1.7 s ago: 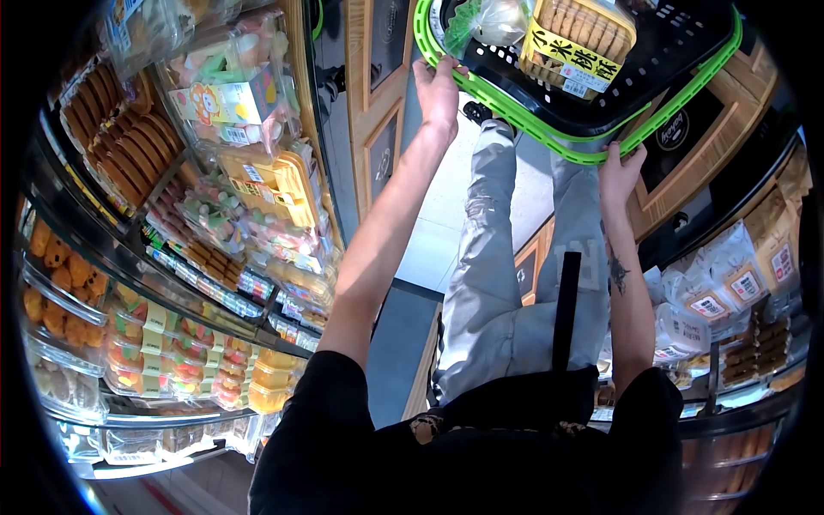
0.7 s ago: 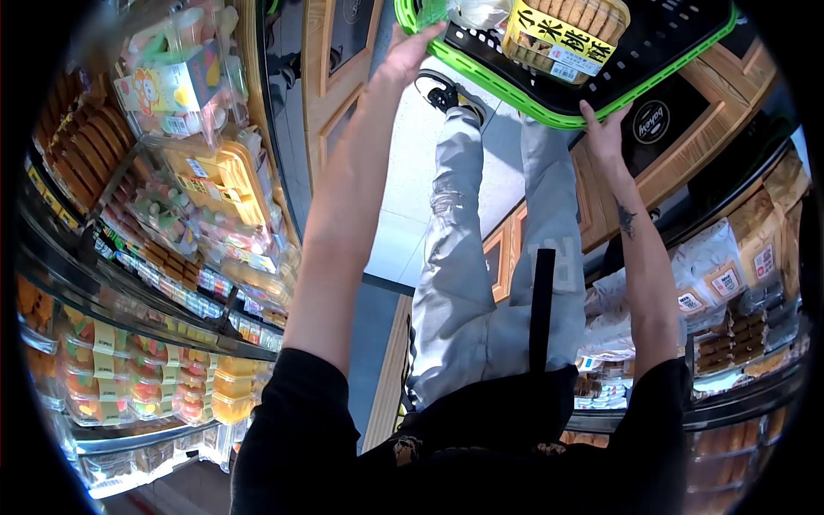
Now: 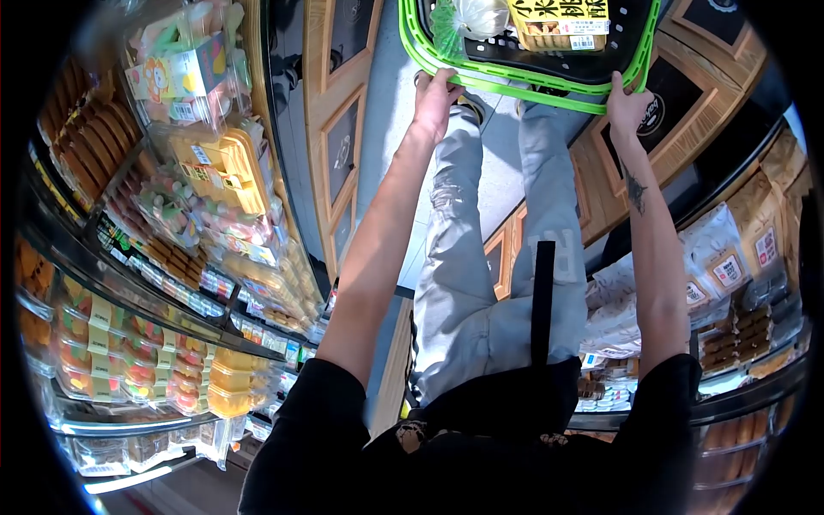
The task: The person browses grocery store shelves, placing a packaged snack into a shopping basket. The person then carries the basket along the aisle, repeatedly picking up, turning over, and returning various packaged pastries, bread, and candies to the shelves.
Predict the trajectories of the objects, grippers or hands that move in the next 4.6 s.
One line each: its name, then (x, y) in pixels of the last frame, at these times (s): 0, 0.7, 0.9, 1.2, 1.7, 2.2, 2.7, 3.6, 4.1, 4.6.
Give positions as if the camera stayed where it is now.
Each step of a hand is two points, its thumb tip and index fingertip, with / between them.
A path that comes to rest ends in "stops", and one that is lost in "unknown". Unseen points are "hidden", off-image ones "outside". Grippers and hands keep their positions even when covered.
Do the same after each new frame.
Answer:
black shopping basket with green rim: (530, 26) (534, 73) (525, 98) (514, 123) (507, 92) stops
clear box of colorful gummy candies: (188, 376) (188, 376) (188, 376) (188, 376) (188, 376) (188, 376) (188, 376) (181, 379) (201, 375) (213, 392)
left hand: (451, 68)/(451, 71) (421, 113)/(423, 112) (410, 131)/(407, 130) (404, 138)/(401, 136) (410, 243)/(416, 239) (332, 301)/(335, 293) (230, 419)/(219, 408) (219, 424)/(214, 418) (233, 437)/(222, 416) (232, 450)/(218, 416)
right hand: (615, 74)/(633, 88) (576, 163)/(583, 167) (546, 182)/(558, 183) (521, 197)/(517, 186) (520, 224)/(523, 213) (441, 264)/(442, 252) (217, 437)/(207, 413) (203, 455)/(194, 432) (208, 435)/(200, 417) (209, 462)/(187, 428)

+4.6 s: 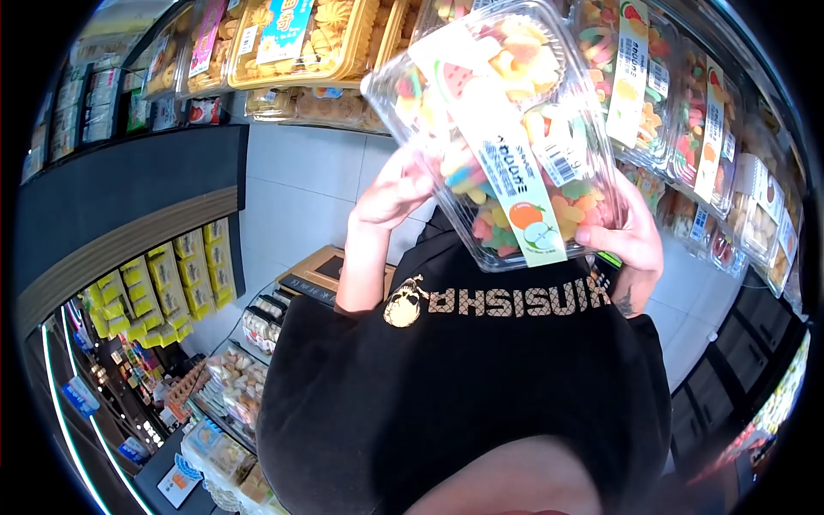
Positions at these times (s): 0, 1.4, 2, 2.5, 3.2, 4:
clear box of colorful gummy candies: (496, 135) (514, 213) (514, 217) (516, 216) (522, 205) (433, 205)
left hand: (419, 175)/(447, 120) (454, 180)/(487, 139) (448, 176)/(484, 141) (448, 181)/(484, 138) (444, 181)/(455, 126) (469, 204)/(519, 225)
right hand: (580, 235)/(578, 152) (599, 217)/(593, 159) (602, 228)/(589, 165) (598, 225)/(588, 177) (617, 182)/(603, 162) (469, 170)/(460, 132)

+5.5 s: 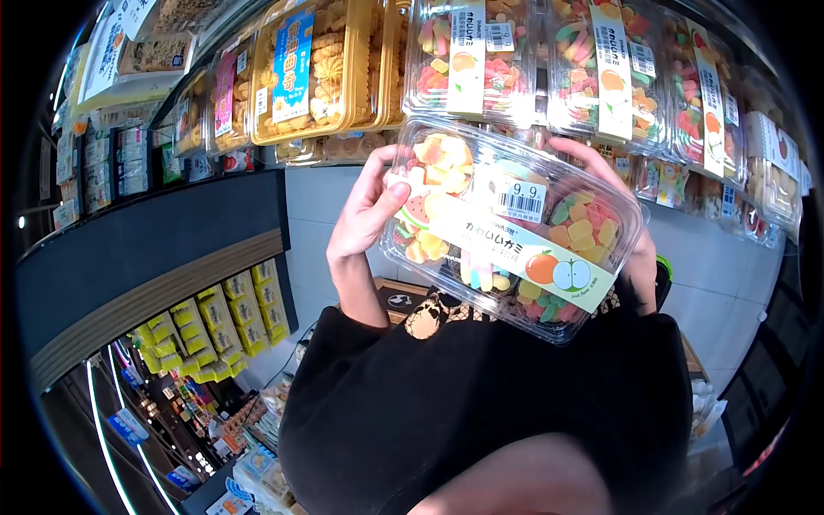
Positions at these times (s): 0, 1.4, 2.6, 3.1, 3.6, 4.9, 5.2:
clear box of colorful gummy candies: (509, 229) (461, 53) (464, 38) stops
clear box of butter cookies with pink label: (230, 90) (230, 90) (230, 90) (230, 90) (230, 90) (221, 146) (223, 156)
left hand: (406, 183)/(410, 150) (422, 146)/(411, 105) (448, 247)/(451, 245) (428, 282)/(431, 288) (234, 166)/(240, 156) (213, 195)/(222, 178) (210, 191)/(226, 172)
right hand: (601, 185)/(549, 152) (513, 140)/(523, 76) (517, 214)/(516, 193) (461, 212)/(451, 185) (254, 168)/(267, 147) (226, 186)/(246, 157) (227, 211)/(242, 166)

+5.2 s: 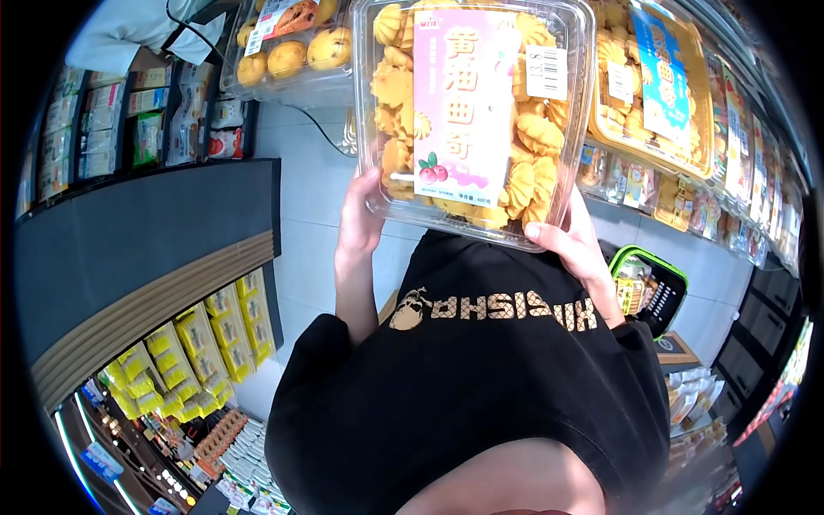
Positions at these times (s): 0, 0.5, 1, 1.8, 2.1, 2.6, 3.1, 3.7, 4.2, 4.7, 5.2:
clear box of butter cookies with pink label: (470, 109) (459, 239) (464, 141) (493, 81) (489, 57) (511, 27) stops
left hand: (373, 169)/(387, 138) (381, 151)/(393, 129) (436, 212)/(424, 155) (437, 159)/(402, 101) (443, 106)/(397, 73) (462, 156)/(439, 133) (570, 255)/(570, 251) (563, 281)/(560, 280) (616, 266)/(611, 266) (618, 252)/(612, 252) (633, 249)/(628, 249)
right hand: (528, 230)/(538, 151) (538, 226)/(559, 168) (537, 226)/(553, 162) (549, 192)/(575, 133) (531, 161)/(566, 101) (559, 231)/(559, 197) (571, 317)/(569, 314) (581, 351)/(577, 349) (603, 350)/(598, 349) (616, 358)/(609, 358) (626, 346)/(620, 344)

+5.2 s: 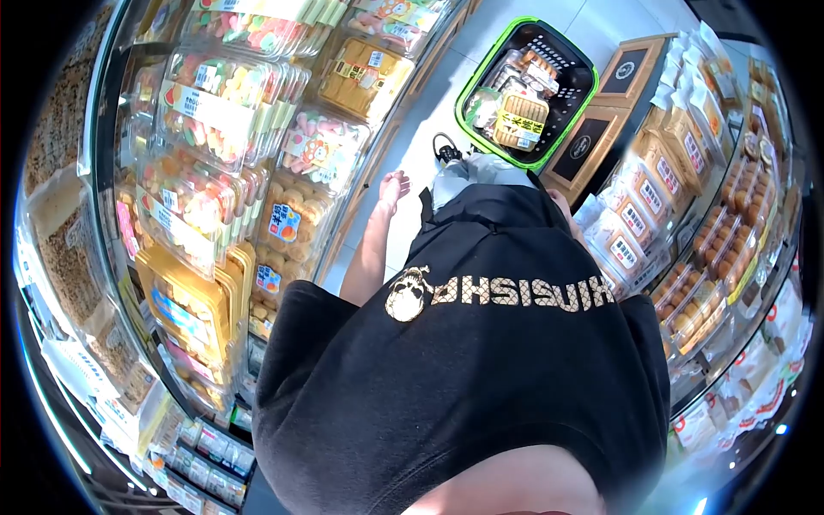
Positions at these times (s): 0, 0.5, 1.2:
left hand: (399, 172)/(403, 172) (402, 182)/(406, 180) (399, 190)/(403, 189)
right hand: (541, 191)/(538, 193) (541, 176)/(541, 177) (531, 157)/(532, 157)

